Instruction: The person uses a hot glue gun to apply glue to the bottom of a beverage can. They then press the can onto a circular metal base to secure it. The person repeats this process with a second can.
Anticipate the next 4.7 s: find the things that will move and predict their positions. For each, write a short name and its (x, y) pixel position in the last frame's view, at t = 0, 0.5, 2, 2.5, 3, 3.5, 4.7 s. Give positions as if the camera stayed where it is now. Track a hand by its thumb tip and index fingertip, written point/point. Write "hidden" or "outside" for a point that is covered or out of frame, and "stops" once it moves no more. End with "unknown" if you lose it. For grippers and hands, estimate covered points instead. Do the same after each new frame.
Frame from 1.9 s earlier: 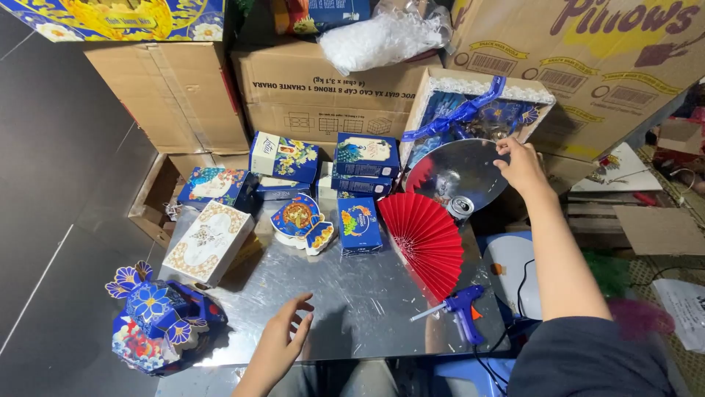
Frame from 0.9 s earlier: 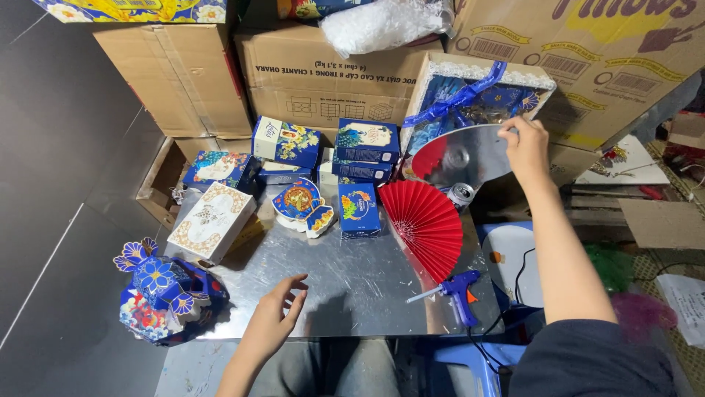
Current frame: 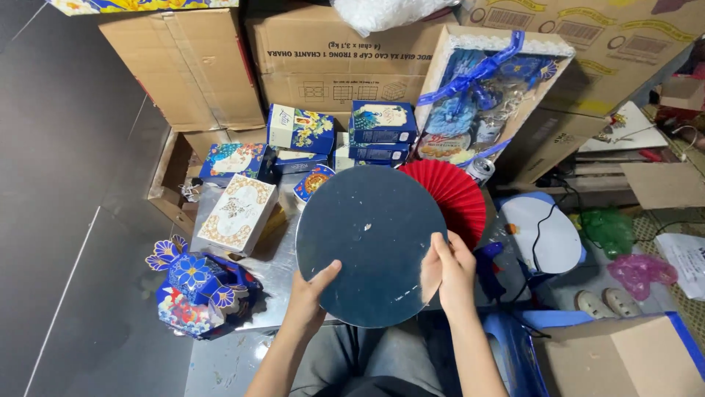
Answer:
round shiny metal base: (371, 246) (341, 286) (355, 270) stops
silver Tiger beer can: (478, 172) (478, 172) (478, 172) (478, 172) (478, 172) (484, 170) (338, 234)
left hand: (338, 263)/(335, 244) (314, 297)/(317, 294) unknown
right hand: (437, 235)/(432, 229) (409, 257)/(404, 249) (361, 277)/(351, 276) (385, 273)/(376, 269) (488, 187)/(487, 177) (480, 178)/(479, 155) (515, 235)/(523, 230)

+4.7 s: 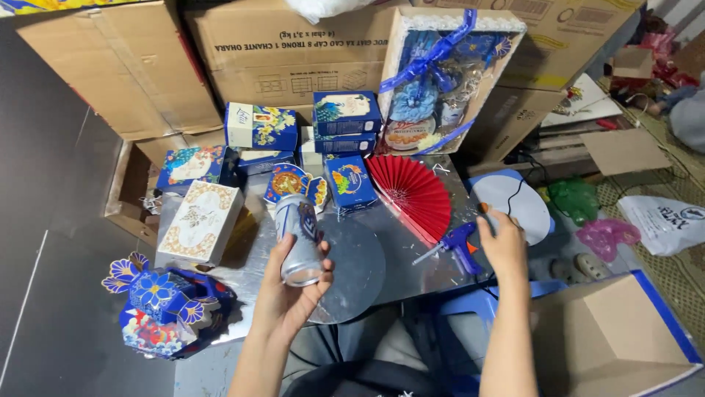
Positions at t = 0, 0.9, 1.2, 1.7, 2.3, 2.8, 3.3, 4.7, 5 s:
silver Tiger beer can: (298, 239) (301, 270) (299, 266) (331, 227) (321, 234) (316, 236) (318, 243) stops
blue hot glue gun: (458, 241) (524, 227) (534, 216) (453, 240) (441, 262) (431, 265) stops
left hand: (290, 238)/(319, 239) (297, 272)/(316, 264) (281, 267)/(312, 258) (326, 242)/(343, 222) (333, 255)/(326, 271) (322, 255)/(330, 247) (323, 258)/(331, 229) stops
right hand: (481, 219)/(489, 212) (523, 241)/(512, 241) (531, 239)/(515, 221) (451, 255)/(421, 250) (433, 284)/(412, 264) (422, 286)/(405, 263) (427, 288)/(409, 264) (421, 291)/(399, 270) (420, 290)/(398, 271)

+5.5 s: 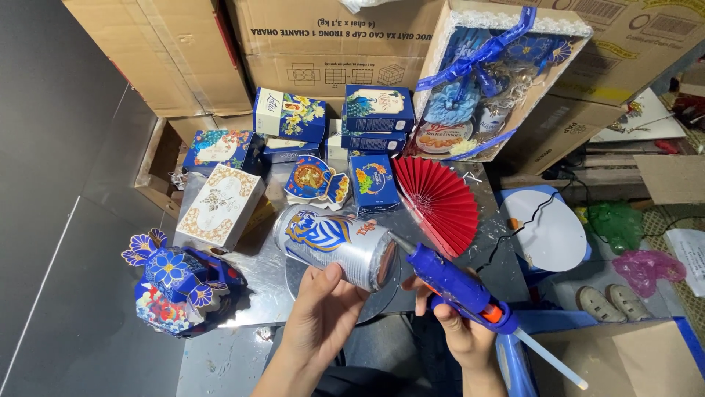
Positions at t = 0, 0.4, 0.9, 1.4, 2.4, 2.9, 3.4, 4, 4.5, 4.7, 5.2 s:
silver Tiger beer can: (334, 246) (332, 247) (329, 248) (329, 247) (333, 246) (324, 247) (303, 247) (300, 241) (325, 246) (334, 244) (328, 241)
left hand: (337, 266)/(348, 232) (341, 270)/(347, 233) (345, 273)/(344, 234) (345, 269)/(349, 235) (343, 266)/(350, 236) (342, 271)/(341, 233) (340, 277)/(314, 222) (327, 268)/(322, 252) (320, 264)/(330, 243) (314, 249)/(345, 233) (317, 244)/(339, 232)
right hand: (441, 315)/(426, 282) (441, 314)/(426, 282) (442, 313)/(423, 284) (437, 317)/(418, 288) (443, 320)/(417, 296) (445, 318)/(419, 296) (444, 321)/(416, 304) (446, 311)/(428, 296) (445, 319)/(418, 307) (448, 321)/(413, 312) (440, 314)/(410, 317)

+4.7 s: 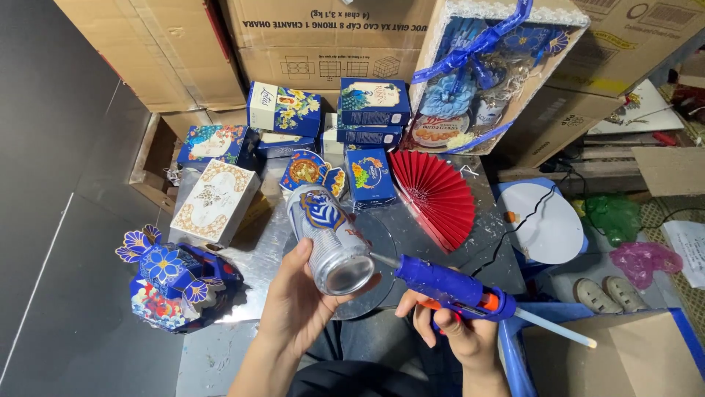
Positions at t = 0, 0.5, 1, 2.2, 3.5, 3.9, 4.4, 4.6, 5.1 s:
blue hot glue gun: (451, 290) (443, 288) (439, 290) (436, 290) (452, 296) (452, 297) (454, 302) stops
left hand: (309, 244)/(340, 227) (311, 239)/(334, 226) (310, 238)/(335, 232) (315, 238)/(331, 235) (333, 267)/(346, 232) (331, 264)/(350, 235) (333, 267)/(353, 238) stops
right hand: (442, 315)/(408, 305) (434, 308)/(405, 311) (428, 309)/(407, 310) (426, 309)/(405, 305) (430, 311)/(410, 308) (430, 313)/(415, 302) (431, 317)/(411, 308) (433, 320)/(412, 308) (435, 325)/(409, 312)

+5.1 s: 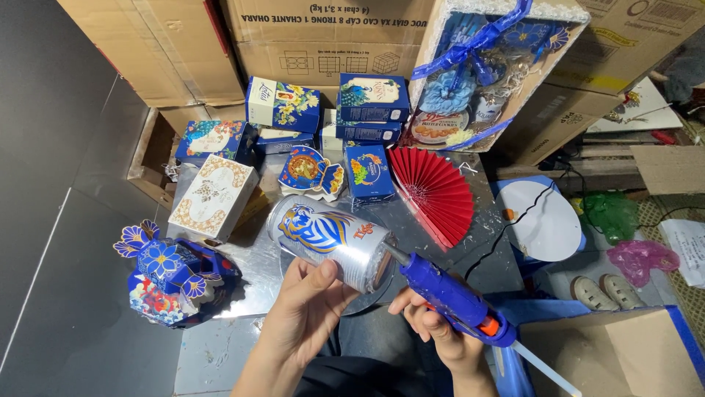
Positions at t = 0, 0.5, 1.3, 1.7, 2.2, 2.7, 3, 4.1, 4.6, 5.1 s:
silver Tiger beer can: (331, 243) (336, 245) (322, 237) (323, 237) (325, 235) (297, 232) (298, 232) (292, 230) (292, 229) (332, 224)
blue hot glue gun: (453, 299) (450, 299) (450, 300) (449, 293) (450, 293) (446, 289) (445, 289) (423, 286) (435, 289) (445, 309)
left hand: (334, 263)/(349, 236) (340, 262)/(352, 238) (328, 253)/(309, 283) (329, 253)/(312, 285) (329, 249)/(325, 244) (330, 256)/(316, 227) (334, 261)/(313, 233) (324, 251)/(315, 237) (323, 252)/(309, 229) (329, 230)/(350, 228)
right hand: (431, 319)/(406, 306) (429, 323)/(412, 306) (427, 321)/(418, 318) (430, 316)/(415, 319) (433, 319)/(413, 313) (424, 306)/(415, 319) (422, 303)/(419, 321) (405, 301)/(390, 307) (415, 304)/(395, 310) (419, 319)/(429, 289)

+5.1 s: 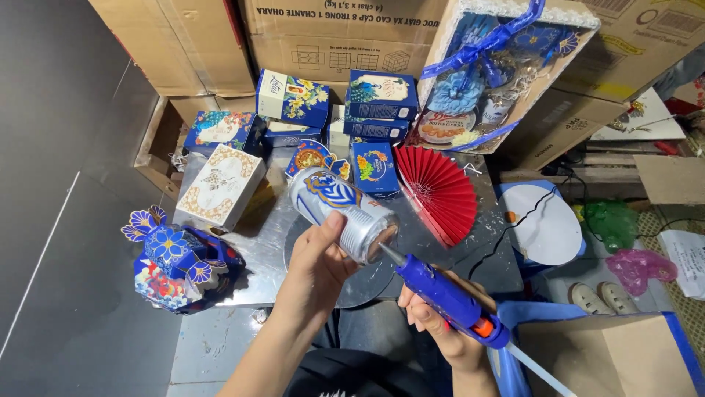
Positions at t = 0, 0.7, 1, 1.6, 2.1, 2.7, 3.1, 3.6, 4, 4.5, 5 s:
silver Tiger beer can: (343, 213) (354, 213) (357, 214) (353, 213) (351, 213) (348, 214) (347, 213) (346, 213) (345, 213) (358, 220) (356, 224)
blue hot glue gun: (449, 301) (456, 306) (459, 306) (458, 305) (457, 304) (459, 299) (460, 297) (462, 295) (463, 293) (461, 265) (479, 288)
left hand: (340, 218)/(359, 218) (359, 223)/(376, 210) (361, 225)/(377, 212) (361, 227)/(374, 212) (359, 228)/(371, 212) (357, 228)/(370, 213) (358, 228)/(368, 213) (356, 227)/(370, 212) (357, 229)/(368, 211) (347, 216)/(365, 210) (347, 187)/(376, 218)
right hand: (423, 309)/(433, 282) (425, 307)/(414, 303) (429, 309)/(415, 306) (437, 304)/(422, 303) (437, 295)/(421, 302) (433, 306)/(413, 310) (432, 304)/(415, 311) (431, 304)/(415, 311) (435, 303)/(416, 306) (458, 277)/(433, 298) (446, 301)/(439, 280)

